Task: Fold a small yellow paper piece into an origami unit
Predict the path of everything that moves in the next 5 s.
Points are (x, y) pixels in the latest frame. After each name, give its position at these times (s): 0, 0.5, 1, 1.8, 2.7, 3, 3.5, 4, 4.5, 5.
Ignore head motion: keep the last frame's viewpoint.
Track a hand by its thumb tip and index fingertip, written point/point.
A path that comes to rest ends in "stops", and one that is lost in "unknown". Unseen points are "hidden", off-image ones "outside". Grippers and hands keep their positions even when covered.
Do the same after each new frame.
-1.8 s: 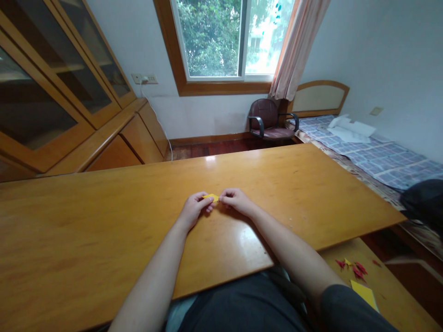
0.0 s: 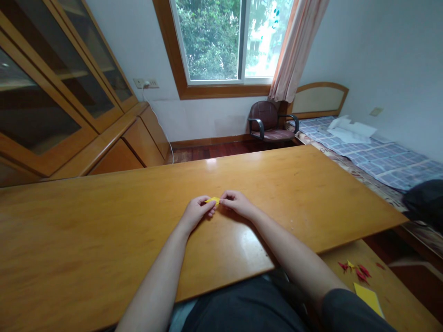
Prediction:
left hand: (216, 202)/(214, 207) (215, 203)/(213, 208) (216, 204)/(212, 209) (213, 201)/(212, 205) (214, 200)/(212, 205) (215, 201)/(213, 207) (208, 195)/(208, 200) (208, 195)/(208, 199) (208, 196)/(208, 201) (207, 196)/(206, 193)

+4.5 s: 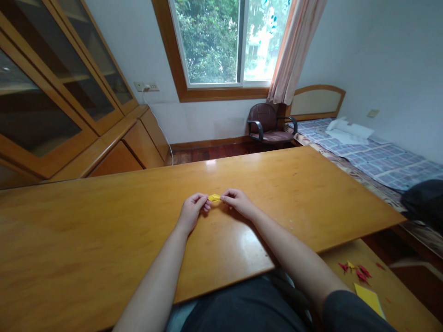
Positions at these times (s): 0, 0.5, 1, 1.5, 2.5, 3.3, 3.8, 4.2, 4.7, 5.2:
left hand: (208, 197)/(208, 202) (207, 197)/(206, 194) (209, 198)/(207, 196) (210, 199)/(208, 197) (215, 202)/(215, 199) (213, 199)/(214, 200) (215, 200)/(216, 203) stops

